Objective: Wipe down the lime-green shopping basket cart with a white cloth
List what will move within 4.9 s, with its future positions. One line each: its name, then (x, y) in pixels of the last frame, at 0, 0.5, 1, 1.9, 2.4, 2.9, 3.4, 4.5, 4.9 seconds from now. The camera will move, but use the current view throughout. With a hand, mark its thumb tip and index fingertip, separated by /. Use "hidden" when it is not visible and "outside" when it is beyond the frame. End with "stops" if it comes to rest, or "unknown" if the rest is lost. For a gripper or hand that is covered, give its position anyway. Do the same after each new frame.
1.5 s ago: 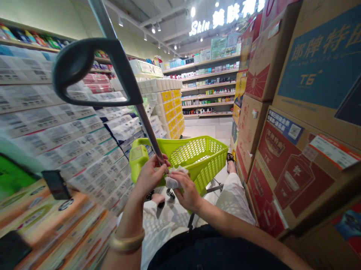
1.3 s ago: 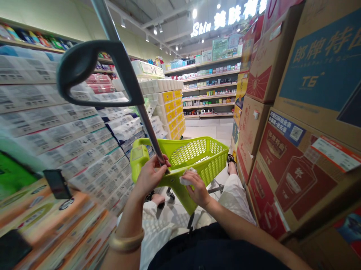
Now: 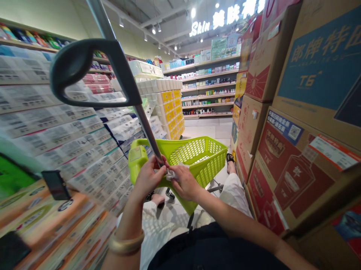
lime-green shopping cart: (185, 162) (184, 161) (182, 163) (181, 165) (180, 164) (179, 166) (177, 165) (180, 162) (181, 161)
white cloth: (170, 174) (175, 172) (189, 167) (170, 177) (173, 176) (189, 168) (176, 173) (175, 172) (173, 171)
left hand: (167, 166)/(165, 162) (166, 166)/(164, 164) (164, 167)/(162, 166) (157, 170)/(155, 171) (154, 171)/(152, 171) (154, 169)/(153, 172) (151, 168)/(150, 169) (156, 165)/(155, 165) (152, 162)/(144, 148)
right hand: (174, 180)/(168, 169) (178, 178)/(171, 170) (190, 172)/(184, 166) (171, 184)/(165, 174) (177, 181)/(171, 172) (192, 174)/(187, 166) (179, 180)/(173, 171) (179, 178)/(171, 169) (176, 178)/(168, 168)

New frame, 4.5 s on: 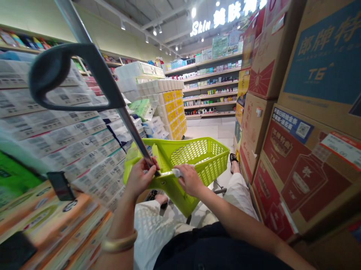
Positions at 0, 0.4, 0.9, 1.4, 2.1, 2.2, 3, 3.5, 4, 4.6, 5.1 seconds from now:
white cloth: (177, 173) (175, 172) (176, 172) (177, 172) (190, 168) (184, 170) (182, 179) (183, 183) (195, 177) (190, 169) (201, 166)
left hand: (157, 165)/(156, 166) (153, 163)/(145, 148) (169, 170)/(166, 154) (164, 170)/(164, 154) (156, 171)/(153, 158) (169, 174)/(172, 160) (176, 180)/(178, 169) (174, 180)/(176, 170) (175, 180)/(177, 170) (173, 181)/(176, 171) (171, 182)/(173, 172)
right hand: (181, 178)/(173, 169) (178, 179)/(170, 169) (180, 179)/(173, 169) (180, 179)/(173, 169) (193, 174)/(186, 166) (185, 176)/(180, 167) (183, 182)/(175, 175) (184, 187)/(177, 182) (199, 180)/(191, 175) (194, 176)/(187, 166) (204, 170)/(198, 164)

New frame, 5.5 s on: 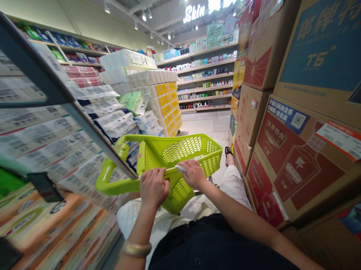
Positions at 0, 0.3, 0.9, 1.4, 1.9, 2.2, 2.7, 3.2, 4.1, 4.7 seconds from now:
white cloth: (181, 168) (195, 160) (203, 159) (186, 166) (207, 159) (183, 165) (206, 157) (187, 164) (203, 165) (197, 169)
left hand: (164, 179)/(165, 169) (165, 178)/(165, 169) (165, 179)/(167, 169) (163, 179)/(166, 169) (157, 178)/(159, 171) (156, 175)/(158, 170) (155, 174)/(158, 169) (157, 174)/(159, 170) (179, 180)/(182, 162) (176, 180)/(181, 163)
right hand: (183, 172)/(177, 166) (196, 163)/(192, 160) (204, 161)/(199, 157) (188, 169)/(181, 164) (208, 162)/(203, 157) (185, 170)/(178, 164) (208, 160)/(202, 155) (190, 166)/(184, 162) (206, 167)/(201, 162) (202, 172)/(194, 166)

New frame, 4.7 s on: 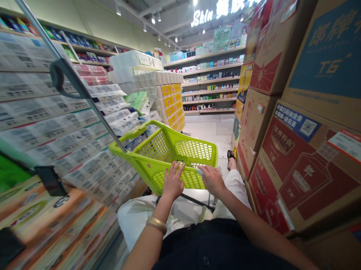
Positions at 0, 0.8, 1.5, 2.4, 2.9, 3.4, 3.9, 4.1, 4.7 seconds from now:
lime-green shopping cart: (171, 157) (172, 158) (181, 153) (180, 153) (180, 152) (176, 153) stops
white cloth: (200, 171) (193, 168) (212, 167) (203, 175) (192, 180) (206, 161) (194, 174) (195, 174) (194, 176)
left hand: (178, 181)/(184, 164) (185, 184)/(189, 165) (191, 177)/(195, 159) (174, 174)/(171, 160) (187, 186)/(185, 172) (185, 187)/(184, 172) stops
right hand: (205, 174)/(197, 168) (196, 171)/(190, 165) (214, 169)/(208, 162) (207, 176)/(199, 171) (196, 181)/(189, 178) (209, 159)/(209, 153) (191, 183)/(184, 176) (195, 179)/(188, 173) (195, 178)/(190, 175)

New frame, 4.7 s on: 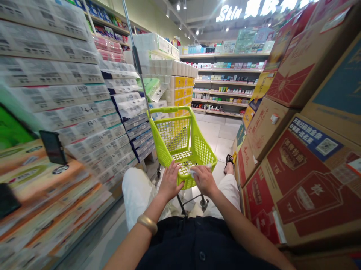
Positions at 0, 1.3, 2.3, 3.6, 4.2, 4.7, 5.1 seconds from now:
white cloth: (194, 172) (199, 169) (182, 178) (201, 169) (205, 168) (201, 168) (181, 177)
left hand: (181, 181)/(182, 167) (177, 182)/(178, 169) (179, 182)/(179, 170) (172, 183)/(173, 170) (178, 184)/(178, 170) stops
right hand: (195, 174)/(190, 170) (201, 169)/(196, 165) (185, 181)/(179, 176) (204, 172)/(199, 167) (207, 171)/(202, 166) (204, 171)/(199, 165) (186, 181)/(178, 175)

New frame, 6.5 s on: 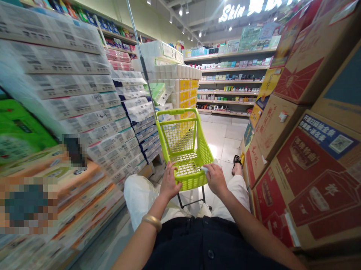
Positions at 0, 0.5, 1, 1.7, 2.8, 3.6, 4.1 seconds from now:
white cloth: (205, 170) (199, 172) (207, 171) (204, 172) (200, 166) (193, 179) (196, 177)
left hand: (178, 181)/(178, 170) (180, 183)/(180, 171) (178, 183)/(178, 171) (173, 183)/(174, 171) (188, 189)/(190, 182) (186, 191)/(187, 187) (188, 191)/(188, 186)
right hand: (208, 171)/(203, 166) (203, 175)/(197, 170) (208, 172)/(203, 168) (207, 174)/(201, 171) (203, 169)/(196, 166) (197, 185)/(189, 181) (199, 180)/(192, 177)

